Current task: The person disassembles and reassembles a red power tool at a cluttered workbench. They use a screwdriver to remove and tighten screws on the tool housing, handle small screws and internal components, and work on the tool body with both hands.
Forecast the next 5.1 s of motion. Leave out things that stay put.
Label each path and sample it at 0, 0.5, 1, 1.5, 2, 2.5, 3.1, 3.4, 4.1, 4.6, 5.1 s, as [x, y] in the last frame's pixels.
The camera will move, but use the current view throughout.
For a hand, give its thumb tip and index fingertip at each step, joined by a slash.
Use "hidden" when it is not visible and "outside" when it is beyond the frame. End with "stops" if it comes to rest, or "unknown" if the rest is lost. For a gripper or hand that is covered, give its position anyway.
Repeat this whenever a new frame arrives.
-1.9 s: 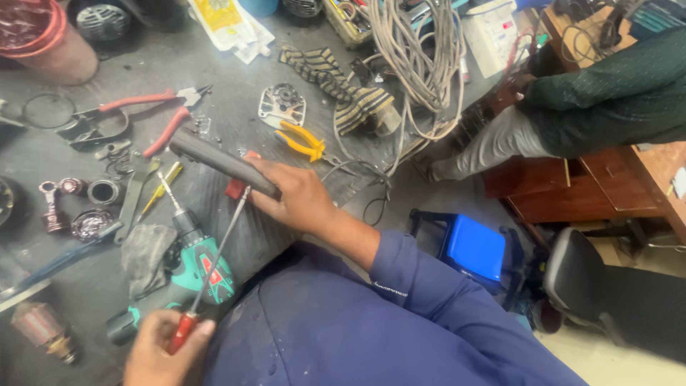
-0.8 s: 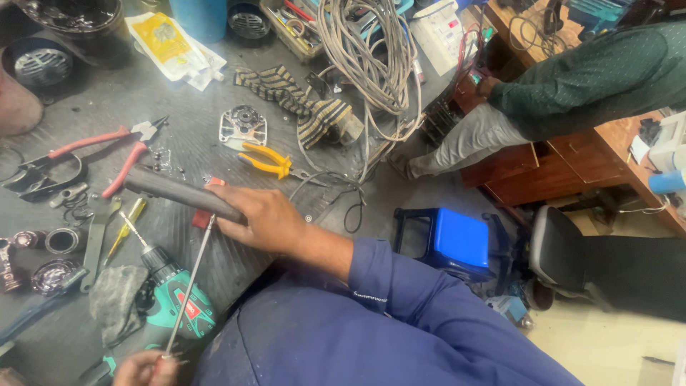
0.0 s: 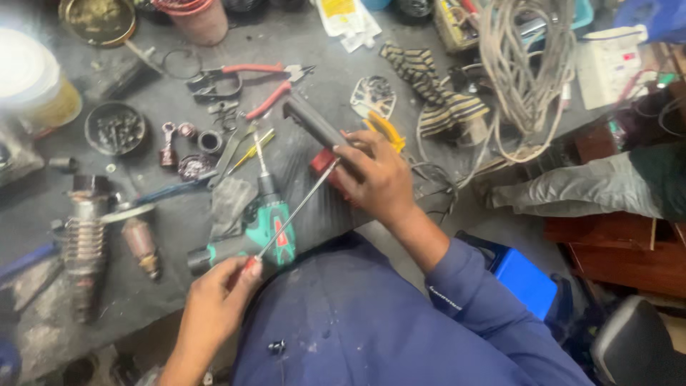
red-handled screwdriver: [284, 227] [207, 226] [206, 181] stops
red power tool body with grey handle: [332, 161] [314, 168] [315, 154] [357, 122] [365, 134] [364, 132] [353, 130] [352, 133] [350, 137] [340, 138] [330, 146]
grey plastic handle cover: [322, 131] [305, 127] [308, 120] [328, 110] [326, 116] [326, 113] [289, 141] [287, 151] [286, 178] [275, 187] [275, 187]
left hand: [254, 268]/[249, 264] [181, 255]/[171, 247] [301, 189]/[294, 171] [347, 125]/[341, 124] [330, 151]/[335, 146] [359, 153]/[345, 132] [327, 175]/[310, 153] [296, 190]/[298, 166] [283, 203]/[279, 215] [174, 162]/[179, 168] [92, 112]/[93, 108]
right hand: [338, 169]/[340, 148] [323, 166]/[321, 161] [323, 158]/[319, 145] [375, 125]/[362, 101] [386, 145]/[355, 101] [380, 135]/[356, 91] [376, 135]/[360, 97] [379, 137]/[363, 100] [368, 168]/[366, 117] [345, 176]/[347, 136] [336, 171]/[353, 141]

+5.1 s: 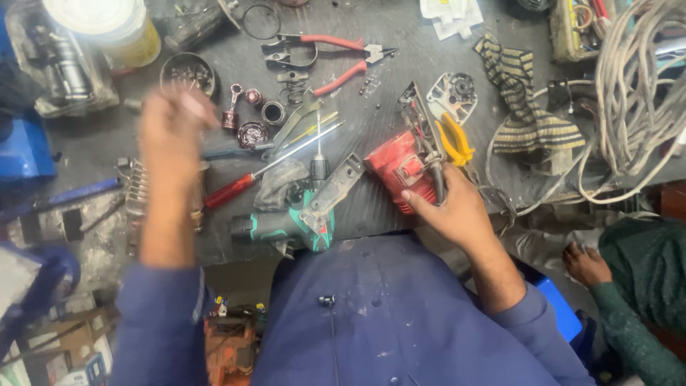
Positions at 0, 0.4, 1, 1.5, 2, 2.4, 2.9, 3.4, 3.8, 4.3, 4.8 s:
red power tool body with grey handle: [407, 166] [403, 172] [403, 186] [433, 176] [440, 175] [438, 175] [440, 182] [448, 171] [450, 165] [428, 171] [421, 169]
grey plastic handle cover: [332, 192] [330, 189] [326, 62] [383, 35] stops
left hand: [194, 98]/[193, 90] [328, 240]/[319, 190] [333, 108]/[324, 60] [434, 208]/[439, 154] [438, 200]/[443, 153] [439, 203]/[442, 158] [462, 155]/[453, 144] [465, 157]/[453, 157] [460, 156]/[450, 157] [417, 142]/[415, 115] [298, 171]/[295, 157]
right hand: [408, 196]/[431, 166] [399, 220]/[423, 181] [428, 214]/[442, 187] [456, 174]/[434, 162] [465, 184]/[445, 155] [462, 183]/[443, 158] [459, 185]/[443, 158] [472, 142]/[462, 121] [464, 140]/[457, 132] [475, 136]/[454, 124] [466, 146]/[452, 124]

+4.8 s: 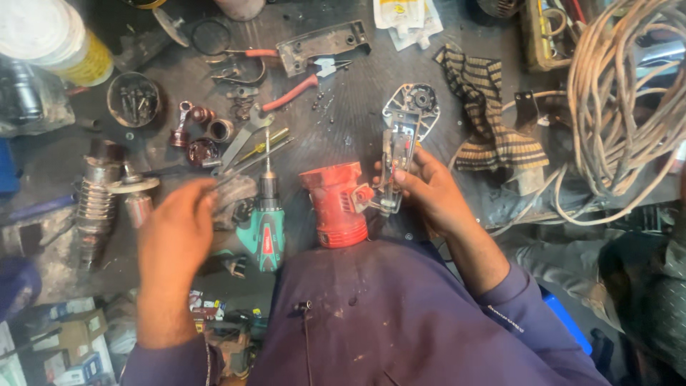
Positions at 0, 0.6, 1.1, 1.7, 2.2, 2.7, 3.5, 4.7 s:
red-handled screwdriver: [223, 181] [223, 181] [223, 181] [223, 181] [223, 181] [223, 181] [223, 181] [203, 199]
red power tool body with grey handle: [354, 196] [352, 197] [331, 204] [334, 208] [332, 207] [334, 202] [335, 193] [305, 203]
left hand: [212, 200]/[211, 185] [316, 249]/[289, 202] [330, 266]/[293, 206] [325, 253]/[293, 199] [265, 289]/[244, 224] [327, 261]/[288, 209] [335, 231]/[289, 181] [183, 218]/[167, 221]
right hand: [398, 173]/[391, 147] [377, 194]/[376, 174] [363, 214]/[347, 202] [372, 227]/[363, 206] [376, 221]/[361, 208] [376, 212]/[372, 209] [373, 212]/[385, 206] [322, 305]/[323, 297]

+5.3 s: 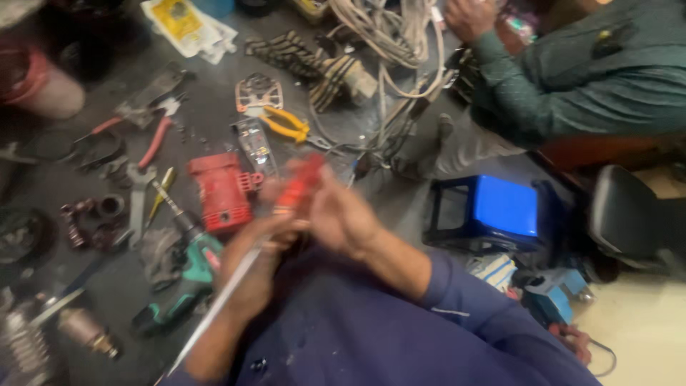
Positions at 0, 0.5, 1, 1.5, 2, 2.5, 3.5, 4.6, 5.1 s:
red-handled screwdriver: [268, 231] [347, 62] [256, 73] [259, 84] hidden hidden hidden hidden hidden
red power tool body with grey handle: [232, 186] [234, 160] [216, 162] [215, 162] [223, 159] [226, 154] [234, 159] stops
left hand: [274, 244]/[289, 217] [273, 182]/[273, 158] [280, 152]/[273, 140] [274, 149]/[274, 135] [283, 165]/[279, 152] [286, 157]/[275, 141] [302, 129]/[304, 102] [271, 180]/[274, 169] [279, 155]/[279, 139]
right hand: [330, 170]/[294, 169] [363, 22]/[332, 43] [260, 48]/[245, 75] [261, 68]/[250, 88] [295, 111]/[295, 127] [282, 97]/[278, 113] [329, 139]/[285, 124] outside outside

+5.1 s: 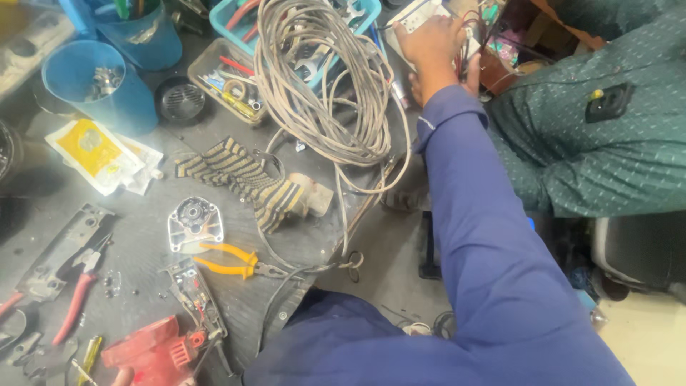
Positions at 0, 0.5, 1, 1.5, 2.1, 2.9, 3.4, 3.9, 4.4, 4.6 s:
red-handled screwdriver: hidden hidden outside outside [227, 369] outside outside outside outside outside
red power tool body with grey handle: [163, 345] [163, 345] [149, 354] [133, 363] [171, 346] [170, 347] [165, 350] [167, 351] stops
left hand: [203, 377]/[200, 364] [196, 349]/[173, 337] outside outside [213, 383]/[216, 365] outside/[211, 370] [206, 384]/[211, 363] outside outside outside
right hand: [382, 14]/[442, 12] [344, 75]/[357, 66] outside [196, 381]/[198, 364] [227, 354]/[216, 346] [228, 356]/[222, 344] [227, 354]/[223, 341] [222, 346]/[220, 337] [225, 341]/[215, 328] [229, 344]/[223, 332]

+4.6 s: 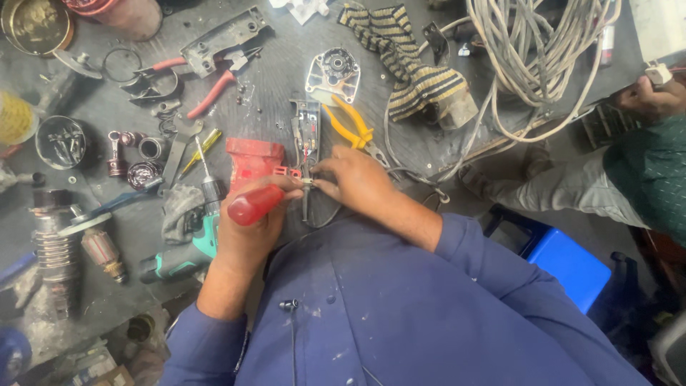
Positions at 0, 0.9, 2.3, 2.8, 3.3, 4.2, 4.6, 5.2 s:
red-handled screwdriver: [260, 202] [281, 213] hidden hidden hidden hidden hidden hidden
red power tool body with grey handle: [270, 165] [271, 168] [257, 170] [253, 161] [252, 147] stops
left hand: [289, 191]/[293, 186] [294, 205]/[305, 190] [244, 150]/[255, 139] [265, 207]/[273, 192] [214, 249]/[212, 215] [279, 151]/[290, 130] [277, 155]/[285, 135] [281, 150]/[287, 131]
right hand: [318, 187]/[317, 173] [321, 178]/[317, 167] [262, 143]/[263, 172] [239, 234]/[244, 247] [216, 262]/[210, 231] [264, 222]/[254, 195] [241, 190]/[233, 184] [287, 199]/[284, 192]

